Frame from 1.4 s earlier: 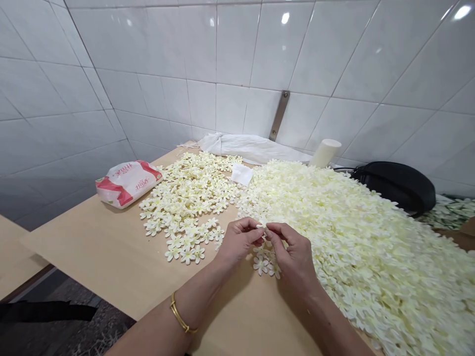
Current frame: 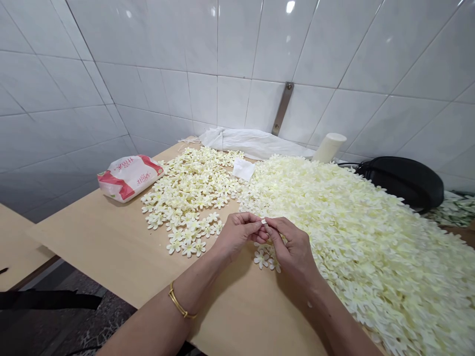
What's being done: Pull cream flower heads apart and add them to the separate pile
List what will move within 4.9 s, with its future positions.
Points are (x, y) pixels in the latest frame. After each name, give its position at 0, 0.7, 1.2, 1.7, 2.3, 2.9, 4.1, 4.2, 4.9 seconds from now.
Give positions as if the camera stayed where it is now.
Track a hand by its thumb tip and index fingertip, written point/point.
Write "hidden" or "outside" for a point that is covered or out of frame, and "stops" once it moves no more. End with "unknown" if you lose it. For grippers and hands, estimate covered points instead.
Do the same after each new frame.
cream flower head: (263, 223) (266, 227) (265, 225) (263, 225) (266, 227) (264, 229) (264, 230) (264, 230) (276, 283)
left hand: (269, 224)/(265, 227) (269, 225)/(269, 229) (270, 223)/(264, 227) (267, 226)/(262, 228) (269, 224)/(255, 220) (268, 229)/(262, 230) (262, 229)/(265, 228) (263, 230)/(266, 230) (271, 292)/(278, 297)
right hand: (270, 228)/(258, 223) (271, 225)/(258, 226) (271, 229)/(256, 223) (271, 229)/(255, 222) (270, 224)/(260, 223) (269, 229)/(262, 233) (270, 228)/(261, 231) (270, 228)/(262, 232) (284, 273)/(274, 275)

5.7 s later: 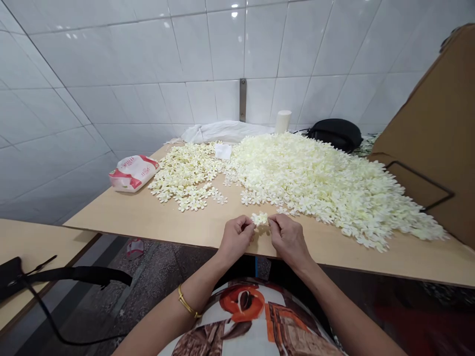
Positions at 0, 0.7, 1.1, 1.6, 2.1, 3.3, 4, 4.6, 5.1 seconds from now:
cream flower head: (260, 221) (267, 227) stops
small cream flower layer: hidden (252, 215) (271, 209) (275, 190) (261, 168) stops
left hand: (256, 226)/(255, 233) (256, 219)/(252, 226) (275, 213)/(267, 222) (276, 192)/(272, 196) (260, 162)/(260, 169) (258, 165)/(252, 172) (259, 169)/(255, 174) stops
right hand: (272, 220)/(266, 227) (278, 222)/(276, 225) (275, 202)/(268, 212) (275, 186)/(275, 192) (260, 163)/(268, 175) (260, 166)/(260, 177) (261, 167)/(259, 173) (262, 165)/(264, 174) (268, 166)/(266, 167)

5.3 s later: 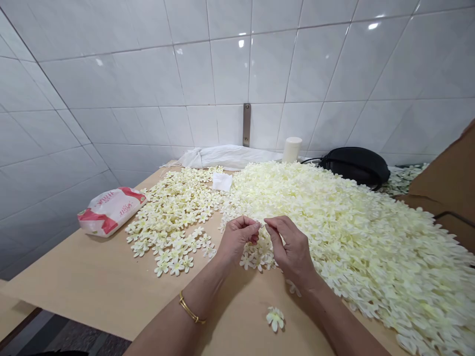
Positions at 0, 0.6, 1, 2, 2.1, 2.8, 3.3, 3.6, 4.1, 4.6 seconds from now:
small cream flower layer: (262, 224) (261, 228) (262, 231) (263, 234) (263, 234) (263, 233) (261, 231) (255, 229) (258, 224) (264, 224)
left hand: (264, 224)/(256, 229) (263, 230)/(262, 231) (264, 230)/(263, 232) (265, 228)/(261, 233) (266, 229)/(262, 233) (266, 231)/(262, 235) (260, 230)/(258, 233) (255, 227)/(252, 230) (258, 218)/(256, 232) (267, 229)/(262, 234)
right hand: (272, 229)/(262, 225) (267, 230)/(258, 232) (266, 230)/(257, 234) (267, 227)/(264, 237) (266, 228)/(264, 238) (268, 231)/(261, 239) (274, 222)/(270, 231) (290, 214)/(286, 222) (281, 217)/(277, 225) (261, 227)/(261, 225)

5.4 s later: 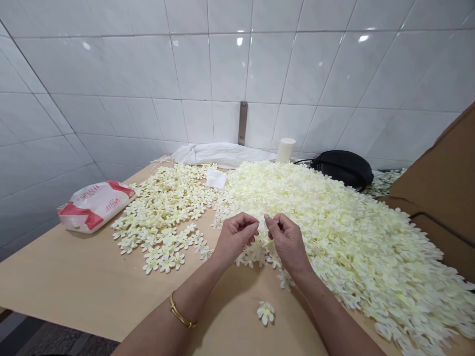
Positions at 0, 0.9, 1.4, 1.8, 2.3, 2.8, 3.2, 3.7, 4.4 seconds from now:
cream flower head: (265, 312) (265, 312) (268, 312) (277, 275) (265, 274) (249, 287) (253, 326) (270, 328) (268, 326)
left hand: (261, 224)/(260, 226) (253, 224)/(251, 219) (248, 223)/(246, 228) (279, 267)/(275, 276) (264, 268)/(258, 274) (247, 281)/(246, 285) (224, 308)/(226, 303) (211, 305)/(211, 309) (212, 306)/(214, 313)
right hand: (265, 216)/(272, 232) (274, 229)/(271, 237) (273, 302)/(269, 315) (276, 259)/(283, 280) (267, 269)/(267, 269) (259, 286)/(249, 289) (257, 310)/(259, 319) (275, 318)/(276, 325) (270, 322)/(268, 333)

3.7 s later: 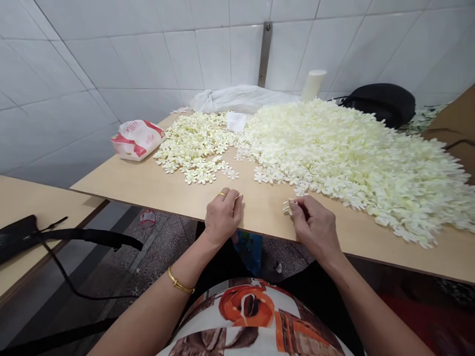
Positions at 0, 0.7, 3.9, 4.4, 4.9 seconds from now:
cream flower head: (287, 207) (286, 207) hidden hidden (305, 202)

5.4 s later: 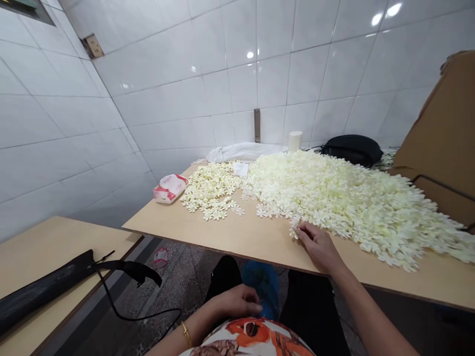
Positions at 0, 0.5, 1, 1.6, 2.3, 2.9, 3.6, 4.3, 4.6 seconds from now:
cream flower head: (295, 232) (290, 231) (294, 230) (278, 188) (270, 188) hidden hidden hidden hidden
left hand: (266, 314)/(260, 314) (302, 257)/(310, 266) (343, 236)/(341, 258) (280, 181)/(276, 190) (271, 185)/(267, 195) (281, 193)/(282, 196) (276, 180)/(274, 185) (280, 183)/(277, 189) (275, 185)/(272, 190)
right hand: (296, 228)/(297, 237) (294, 229)/(295, 238) (296, 228)/(298, 236) (279, 181)/(277, 190) (270, 185)/(270, 191) (296, 178)/(299, 188) (274, 175)/(279, 190) (278, 177)/(283, 190) (272, 180)/(275, 187)

